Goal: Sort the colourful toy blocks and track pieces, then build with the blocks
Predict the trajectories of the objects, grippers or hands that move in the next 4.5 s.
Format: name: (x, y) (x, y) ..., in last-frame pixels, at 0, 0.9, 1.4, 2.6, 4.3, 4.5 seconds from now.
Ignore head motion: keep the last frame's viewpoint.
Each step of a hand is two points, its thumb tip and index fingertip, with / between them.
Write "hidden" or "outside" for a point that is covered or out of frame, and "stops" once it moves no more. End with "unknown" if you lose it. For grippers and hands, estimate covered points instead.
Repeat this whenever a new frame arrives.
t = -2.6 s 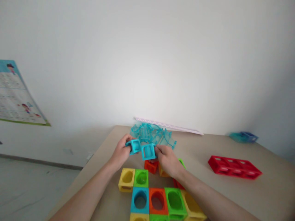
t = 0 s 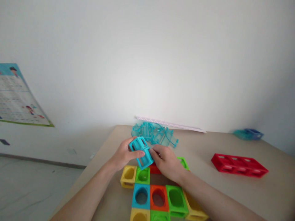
light blue cube block: (145, 158) (148, 153) stops
light blue cube block: (142, 196) (137, 203) (137, 191) hidden hidden (151, 218)
yellow cube block: (140, 215) (140, 215) (136, 216) hidden hidden (130, 208)
right hand: (150, 149)/(154, 160) (139, 219)/(128, 211) (136, 209)/(126, 206) unknown

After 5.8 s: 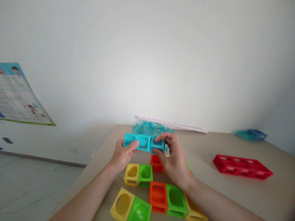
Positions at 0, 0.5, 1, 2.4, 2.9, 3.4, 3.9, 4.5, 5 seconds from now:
light blue cube block: (158, 145) (160, 147) (158, 148) (164, 148) (163, 150) stops
left hand: (139, 142)/(139, 142) (139, 141)/(141, 142) (140, 143)/(141, 144) (141, 149)/(140, 146) (142, 152)/(143, 141) (141, 153)/(142, 145) (138, 153)/(140, 143) stops
right hand: (156, 148)/(161, 137) (160, 153)/(157, 141) (154, 154)/(155, 133) (154, 152)/(161, 139) (155, 153)/(161, 142) (154, 156)/(160, 140) (155, 149)/(163, 133) (153, 154)/(160, 137) (153, 154)/(160, 140)

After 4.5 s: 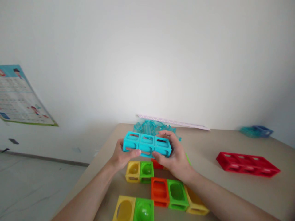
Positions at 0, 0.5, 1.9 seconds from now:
light blue cube block: (131, 141) (132, 141) (258, 198)
light blue cube block: (162, 146) (163, 146) outside
left hand: (139, 152)/(141, 145) (140, 151)/(141, 146) (133, 142)/(140, 143)
right hand: (154, 153)/(161, 135) (155, 152)/(161, 138) (255, 177)/(245, 159)

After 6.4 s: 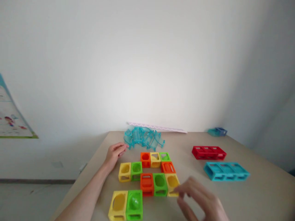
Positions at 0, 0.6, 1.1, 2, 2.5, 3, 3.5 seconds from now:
orange cube block: (146, 160) (146, 160) (146, 160) (145, 161) (144, 161) (142, 158) (141, 146)
left hand: (127, 145)/(128, 148) (135, 148)/(135, 153) (137, 155)/(140, 152) (138, 161)/(142, 160) (136, 159)/(142, 160) (137, 157)/(138, 157) (137, 145)/(137, 146)

